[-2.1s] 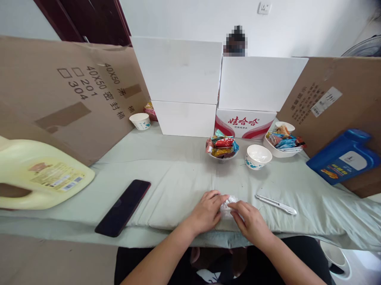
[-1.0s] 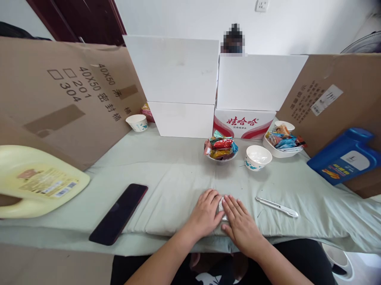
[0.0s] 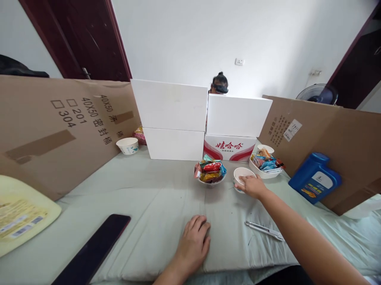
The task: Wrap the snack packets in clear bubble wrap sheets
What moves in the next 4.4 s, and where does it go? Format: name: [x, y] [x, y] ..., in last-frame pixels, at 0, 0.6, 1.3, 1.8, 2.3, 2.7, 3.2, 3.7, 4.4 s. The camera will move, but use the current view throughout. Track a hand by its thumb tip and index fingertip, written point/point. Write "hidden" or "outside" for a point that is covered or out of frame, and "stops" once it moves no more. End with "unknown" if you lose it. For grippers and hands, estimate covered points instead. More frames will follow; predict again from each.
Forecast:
white paper bowl with blue pattern: [243, 179] [274, 180] [273, 166] [269, 158] stops
metal bowl of snack packets: [210, 173] [210, 173] [210, 173] [210, 173] [210, 173] [214, 173] [272, 176] [269, 168] [269, 168]
white paper bowl with blue pattern: [127, 146] [127, 146] [127, 146] [127, 146] [127, 146] [127, 146] [127, 146] [127, 146] [120, 151]
white tray of snack packets: [266, 164] [266, 164] [262, 154] [258, 150] stops
right hand: [236, 184]/[239, 179] [267, 183]/[265, 176] [266, 167]/[266, 164] [261, 158]/[266, 153] [231, 173]/[233, 168] [227, 185]/[227, 182] [281, 187]/[283, 187] unknown

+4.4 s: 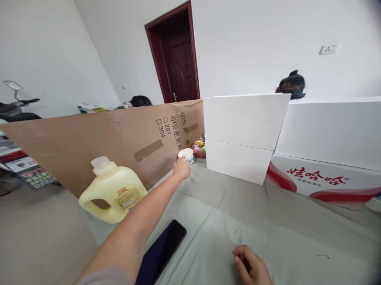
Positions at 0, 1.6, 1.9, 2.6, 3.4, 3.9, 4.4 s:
white paper bowl with blue pattern: [186, 156] [215, 224] [215, 224] [215, 224] [331, 234] stops
translucent pink plastic bowl: [200, 151] [198, 152] [195, 156] [186, 183] [191, 187] [192, 189] [192, 180]
dark brown snack packet: hidden hidden [199, 144] [191, 165] [199, 169] [199, 170] [204, 183]
pink snack packet: hidden [193, 149] [185, 155] [168, 181] [176, 182] [177, 182] [185, 178]
green-edged snack packet: hidden hidden [197, 156] [187, 187] [193, 190] [195, 190] [191, 204]
left hand: [188, 168]/[190, 163] [202, 159]/[200, 156] [194, 164]/[192, 161] [172, 205]/[175, 199] [169, 194]/[171, 195] [183, 191]/[184, 190] [177, 195]/[174, 173]

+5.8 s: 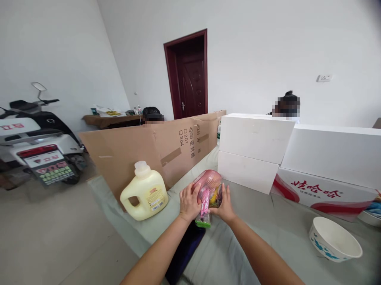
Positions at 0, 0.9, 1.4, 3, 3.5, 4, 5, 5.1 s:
translucent pink plastic bowl: [208, 187] [190, 178] [197, 176] [293, 211] stops
pink snack packet: [204, 199] [187, 202] [187, 202] [187, 202] [179, 199] [180, 205] stops
yellow snack packet: hidden hidden hidden [219, 181] [219, 181] [219, 181] [220, 185] [216, 190]
left hand: [196, 198]/[199, 184] [180, 191]/[177, 178] [184, 184]/[187, 170] [232, 208]/[229, 197] [198, 200]/[198, 195] [239, 209]/[243, 197] [222, 188]/[220, 185] [222, 188]/[220, 186]
right hand: [206, 211]/[223, 184] [189, 203]/[180, 186] [187, 200]/[184, 188] outside unknown

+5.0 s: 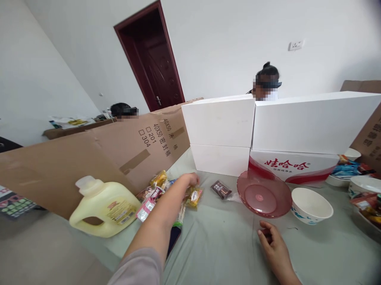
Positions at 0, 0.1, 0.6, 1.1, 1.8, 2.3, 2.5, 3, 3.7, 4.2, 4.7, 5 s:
dark brown snack packet: [221, 189] [221, 189] [219, 193] [256, 251] [270, 268] [268, 265] [269, 268] [267, 269] [267, 269] [275, 269] [256, 224] [258, 197]
clear plastic wrap sheet: [229, 195] [229, 195] [227, 197] [253, 245] [269, 265] [269, 269] [271, 276] [264, 275] outside outside [251, 284] [256, 284]
white utility knife: hidden hidden outside outside outside [289, 284] outside outside stops
yellow snack packet: [194, 181] [189, 187] stops
left hand: [200, 183]/[199, 180] [200, 183]/[199, 180] [230, 204]/[234, 200] [237, 242]/[240, 238] [261, 284]/[276, 275] outside/[275, 280] [256, 282]/[264, 276] [236, 247]/[233, 246] outside [268, 281]/[280, 270] [263, 238]/[260, 218] [262, 210]/[258, 196]
right hand: [260, 230]/[260, 225] [259, 230]/[260, 225] [260, 232]/[258, 227] [270, 252]/[265, 239] outside/[301, 278] outside/[280, 271] outside/[282, 282] outside outside [296, 275]/[280, 250] [296, 276]/[277, 254] [294, 274]/[278, 254]

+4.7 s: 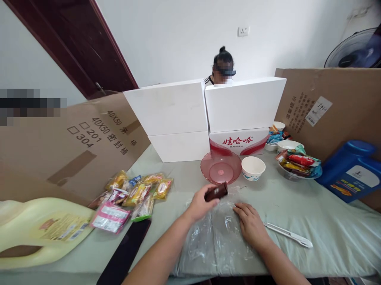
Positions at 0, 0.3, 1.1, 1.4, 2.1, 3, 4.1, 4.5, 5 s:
dark brown snack packet: [216, 192] [217, 171] stops
clear plastic wrap sheet: [214, 236] [218, 235] [221, 237] [220, 240] [223, 240] [222, 224] stops
left hand: [219, 200]/[217, 187] [218, 180]/[214, 170] [217, 223]/[218, 204] [214, 217]/[214, 202] [172, 261]/[189, 248] [188, 221]/[188, 212] [224, 238]/[226, 218] [223, 239]/[227, 218] [187, 245]/[196, 238]
right hand: [244, 217]/[233, 208] [242, 217]/[233, 209] [231, 223]/[231, 202] [228, 220]/[228, 202] outside/[261, 242] [253, 225]/[255, 210] [250, 221]/[247, 214] [224, 231]/[223, 209] [256, 248]/[249, 236]

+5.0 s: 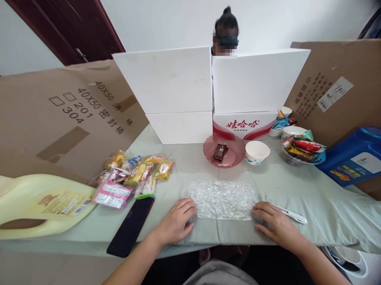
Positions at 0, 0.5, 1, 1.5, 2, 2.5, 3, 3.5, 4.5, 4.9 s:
clear plastic wrap sheet: [224, 200] [224, 200] [222, 196] [221, 197] [221, 197] [222, 206] [226, 202] [219, 194] [220, 194] [221, 196]
left hand: [192, 220]/[200, 214] [190, 207]/[194, 209] [193, 191]/[196, 188] [232, 222]/[231, 196] [221, 216]/[216, 191] [212, 210]/[214, 202] [227, 244]/[234, 217] [225, 233]/[228, 210] [216, 195]/[216, 195] [217, 199]/[220, 197]
right hand: [256, 223]/[250, 213] [258, 216]/[255, 216] [249, 192]/[250, 194] [249, 191]/[251, 193] [228, 211]/[230, 190] [252, 241]/[247, 220] [247, 219]/[238, 217] [219, 180]/[216, 180] [222, 178]/[225, 178] [225, 216]/[221, 213]

